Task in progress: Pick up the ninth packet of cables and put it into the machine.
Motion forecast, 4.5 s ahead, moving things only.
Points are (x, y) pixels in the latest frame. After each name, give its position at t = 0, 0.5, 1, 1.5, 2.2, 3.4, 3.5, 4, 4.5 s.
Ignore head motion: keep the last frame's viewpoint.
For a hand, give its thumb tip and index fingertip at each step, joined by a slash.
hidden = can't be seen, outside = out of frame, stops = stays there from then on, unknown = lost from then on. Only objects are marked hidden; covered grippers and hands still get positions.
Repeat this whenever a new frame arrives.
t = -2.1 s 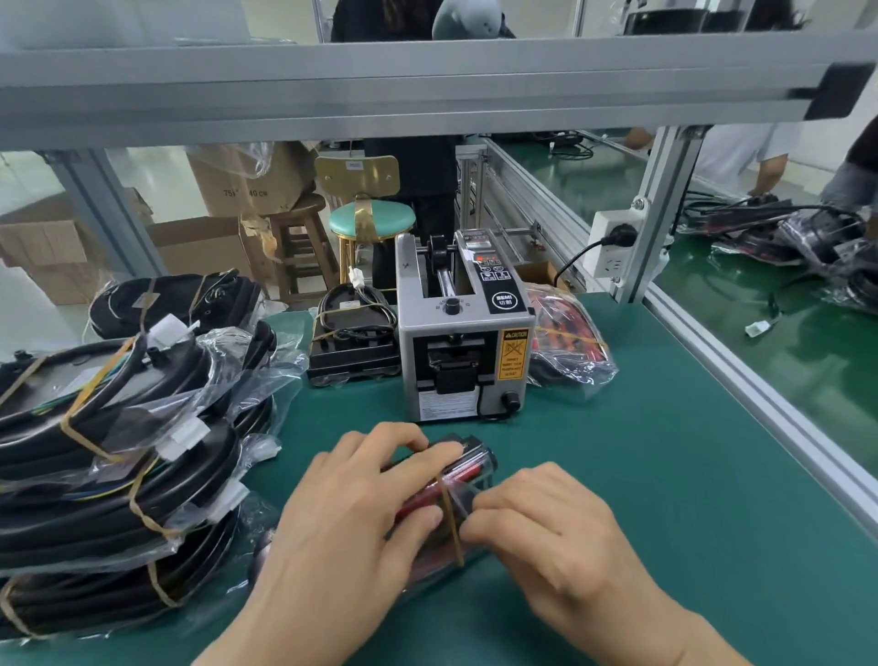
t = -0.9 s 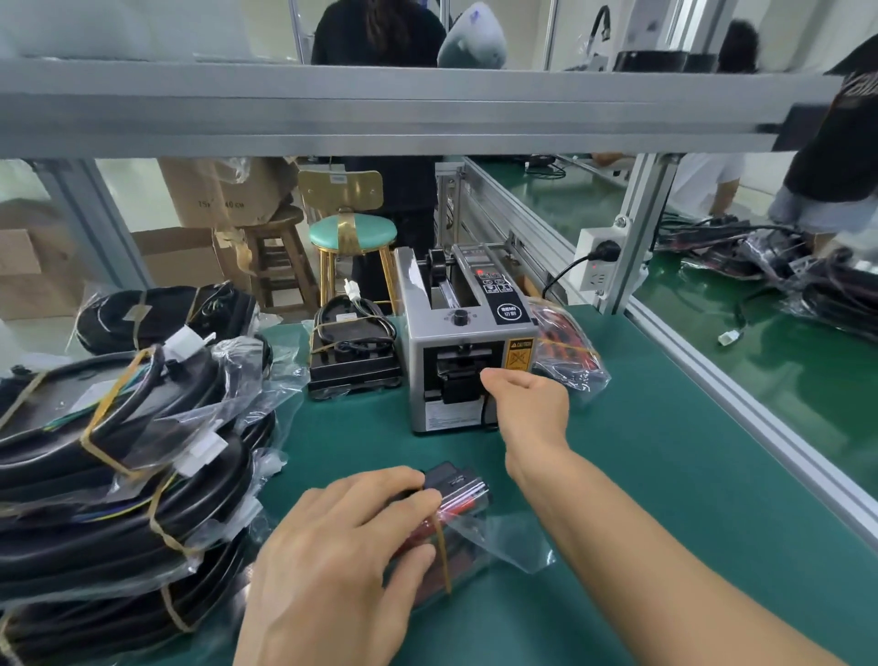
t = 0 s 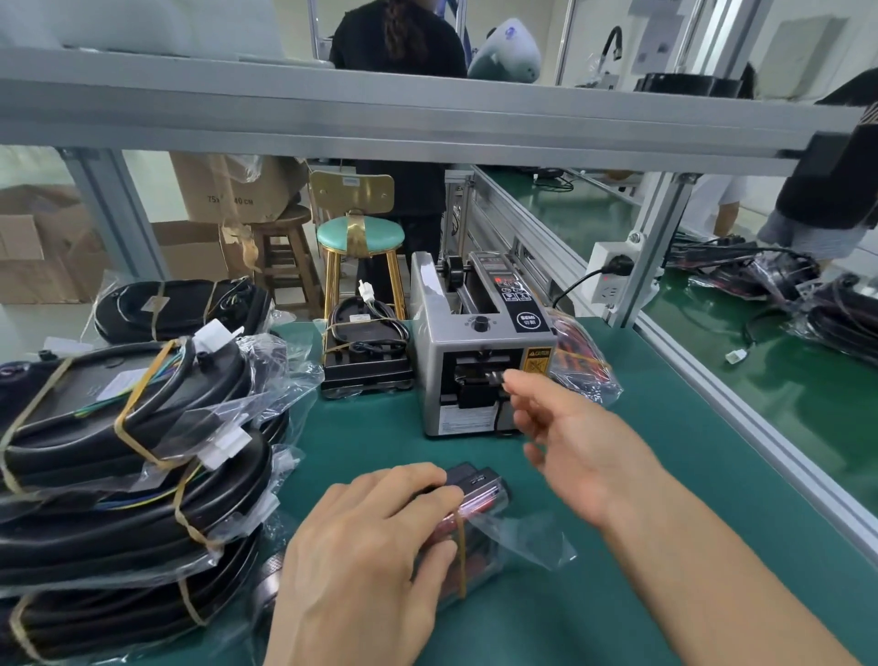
bagged red and black tail light with cable: (432, 542) (431, 546) (435, 546) (444, 547) (443, 543) (414, 502) (419, 491) (395, 503) (412, 503)
left hand: (455, 559)/(467, 505) (449, 593)/(467, 494) (453, 574)/(474, 489) (454, 563)/(477, 493) (470, 585)/(493, 483) (443, 518)/(408, 408) (460, 531)/(437, 417) (408, 545)/(356, 451) (467, 542)/(405, 463)
right hand: (488, 379)/(494, 395) (479, 472)/(497, 488) (480, 474)/(498, 492) (475, 485)/(487, 497) (477, 478)/(472, 463) (436, 524)/(424, 413) (442, 524)/(421, 418) (519, 416)/(514, 411) (491, 363)/(493, 368)

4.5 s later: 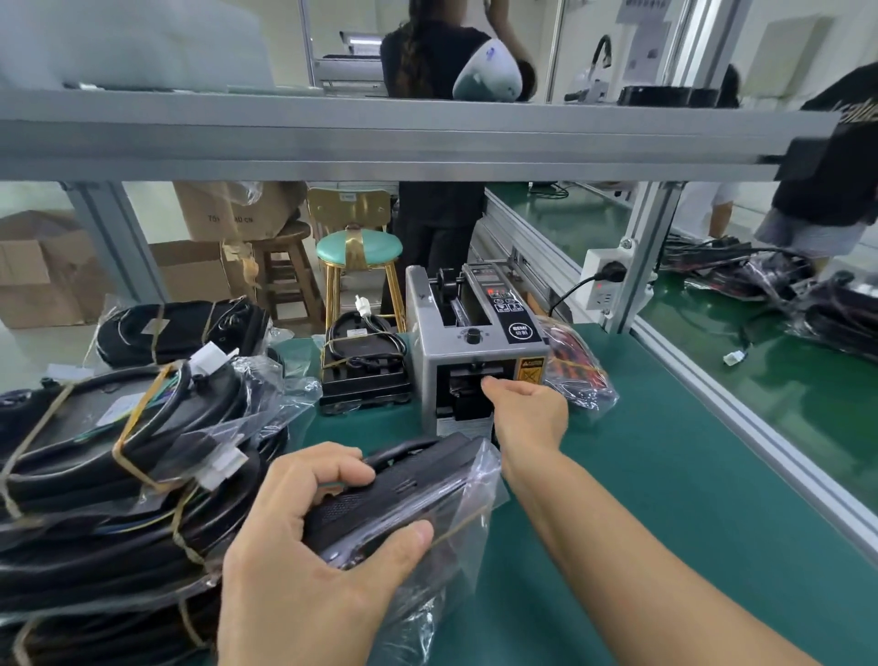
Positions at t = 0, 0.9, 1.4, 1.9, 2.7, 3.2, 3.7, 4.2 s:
bagged red and black tail light with cable: (401, 519) (436, 511) (436, 511) (437, 511) (438, 516) (440, 516) (434, 526) (426, 536)
left hand: (456, 557)/(393, 479) (488, 525)/(449, 495) (495, 523)/(458, 472) (485, 524)/(460, 453) (495, 521)/(470, 454) (490, 516)/(459, 488) (489, 536)/(462, 488) (444, 549)/(417, 495)
right hand: (485, 374)/(488, 379) (449, 463)/(445, 460) (453, 481)/(461, 500) (453, 482)/(461, 498) (447, 485)/(455, 499) (440, 477)/(454, 441) (464, 493)/(438, 501) (475, 576)/(456, 425)

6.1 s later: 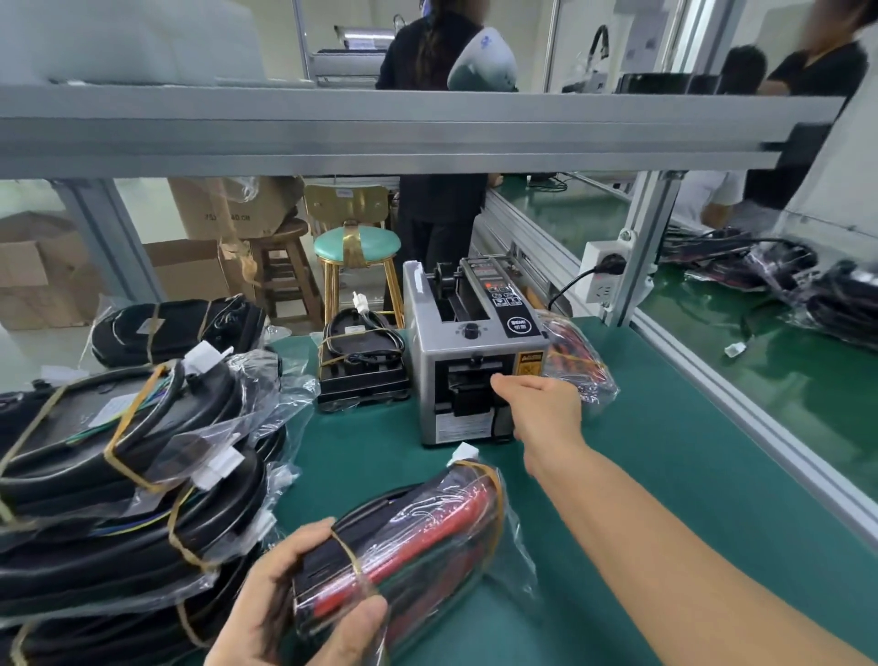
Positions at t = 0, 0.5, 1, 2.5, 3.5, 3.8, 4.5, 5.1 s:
bagged red and black tail light with cable: hidden (395, 562) (407, 560) (402, 570) (458, 568) (489, 580) (466, 569) (479, 573)
right hand: (489, 376)/(492, 378) (477, 377)/(489, 382) (405, 509)/(405, 540) (407, 559)/(401, 527) (510, 542)/(491, 503) (529, 553)/(511, 515) (515, 559)/(519, 557) (502, 511)/(517, 526)

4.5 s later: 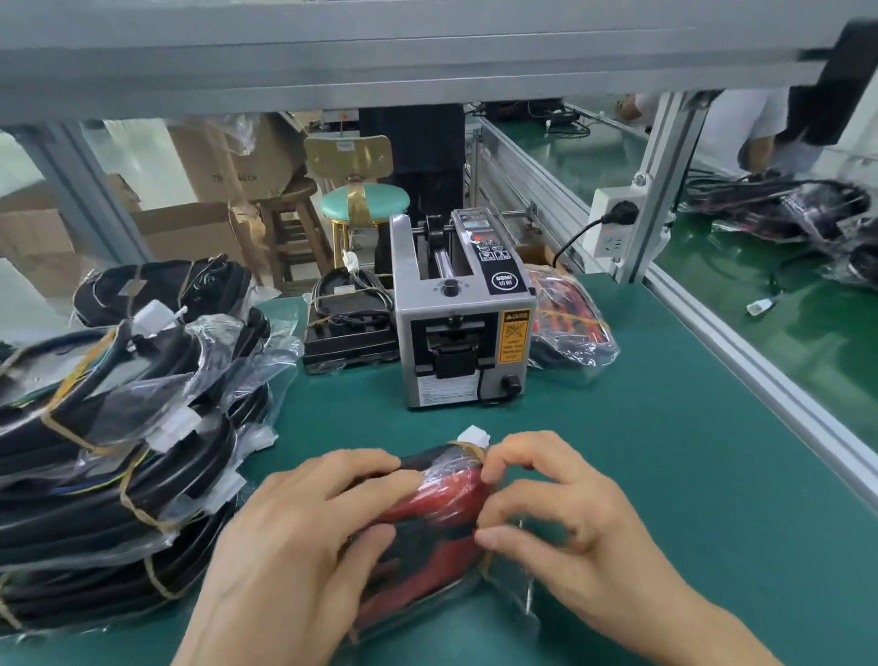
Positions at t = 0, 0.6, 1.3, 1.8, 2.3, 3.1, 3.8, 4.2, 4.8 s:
bagged red and black tail light with cable: (418, 536) (426, 541) (420, 532) (397, 525) (388, 531) (403, 535) stops
left hand: (395, 547)/(431, 496) (439, 559)/(438, 528) (422, 535)/(450, 492) (400, 536)/(426, 505) (391, 550)/(426, 518) (395, 535)/(409, 513) (401, 539)/(412, 513) (399, 540)/(414, 512) (403, 548)/(418, 518)
right hand: (471, 527)/(478, 525) (461, 478)/(471, 494) (496, 401)/(488, 406) (463, 330)/(471, 334) (463, 338)/(480, 342) (437, 478)/(431, 504) (427, 480)/(421, 501) (434, 480)/(434, 502) (425, 488)/(426, 510)

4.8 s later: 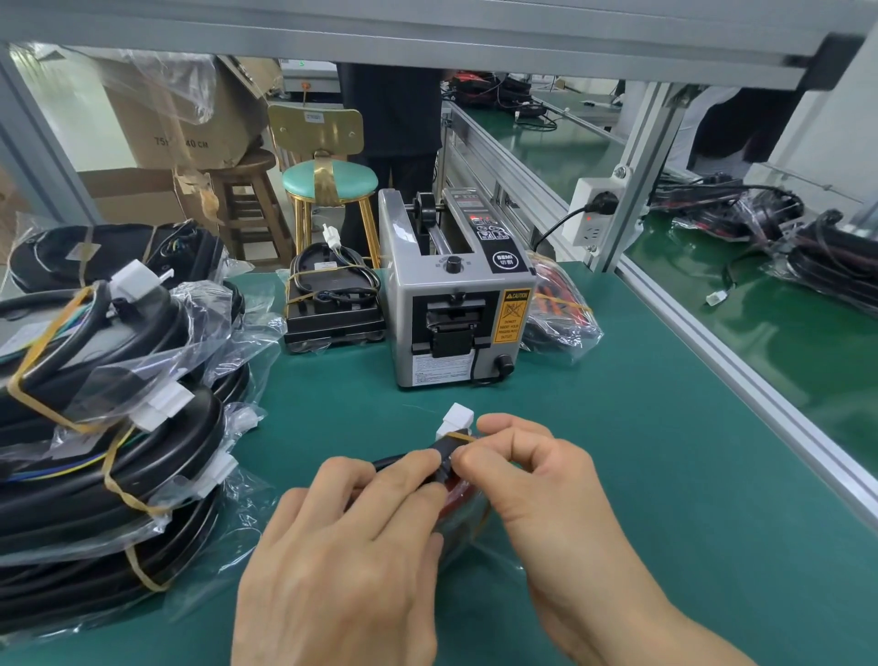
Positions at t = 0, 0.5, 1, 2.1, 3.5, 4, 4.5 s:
bagged red and black tail light with cable: (436, 505) (437, 507) (437, 509) (490, 519) (552, 481) (434, 534) (399, 477)
left hand: (437, 522)/(442, 493) (431, 523)/(434, 496) (421, 531)/(432, 463) (444, 472)/(428, 485) (410, 473)/(417, 473) (389, 601)/(400, 443) (356, 438)/(432, 392)
right hand: (451, 462)/(455, 484) (467, 447)/(495, 405) (473, 432)/(476, 419) (501, 566)/(473, 475) (556, 541)/(498, 403) (378, 558)/(406, 450) (499, 600)/(421, 379)

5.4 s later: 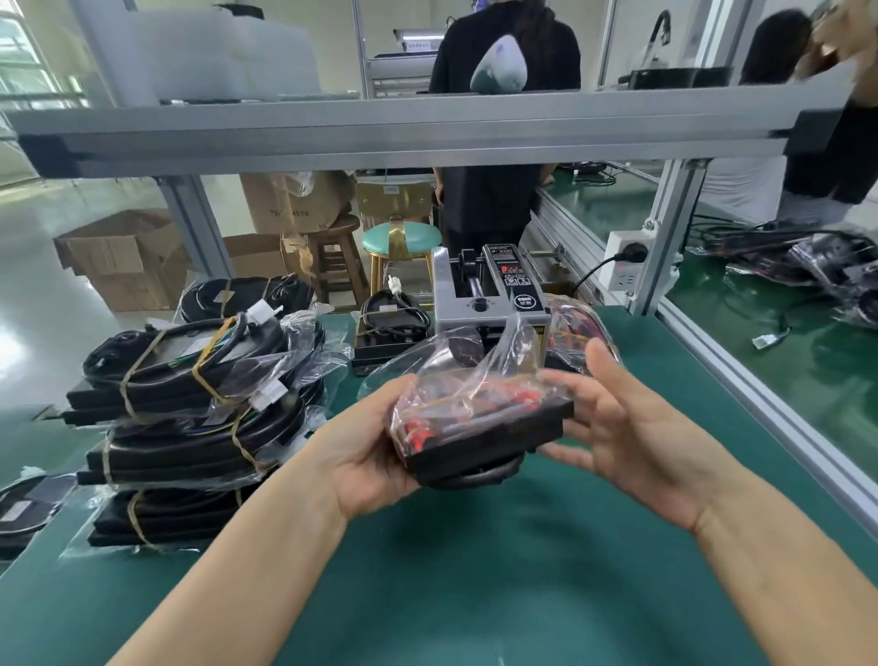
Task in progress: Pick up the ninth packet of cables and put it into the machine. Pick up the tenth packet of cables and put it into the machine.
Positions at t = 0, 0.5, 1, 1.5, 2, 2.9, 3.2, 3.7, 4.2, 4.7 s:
bagged red and black tail light with cable: (477, 419) (394, 538) (400, 517) (374, 391) (369, 393) (379, 377) (369, 384) stops
bagged red and black tail light with cable: (579, 334) (579, 334) (579, 334) (579, 334) (579, 334) (644, 358) (595, 415) (494, 415) (488, 416) (481, 421)
left hand: (441, 383)/(466, 397) (398, 528)/(370, 443) (383, 469)/(393, 482) (386, 457)/(329, 389) (391, 538)/(406, 434) (445, 442)/(409, 366) (538, 392)/(507, 318) (500, 384)/(487, 340) (465, 390)/(464, 409) (501, 431)/(468, 340)
right hand: (587, 343)/(516, 384) (496, 630)/(490, 603) (429, 498)/(456, 423) (388, 402)/(409, 385) (553, 369)/(546, 378) (650, 359)/(645, 339) (611, 445)/(592, 389) (515, 419)/(515, 358) (543, 407)/(530, 422) (532, 421)/(524, 423)

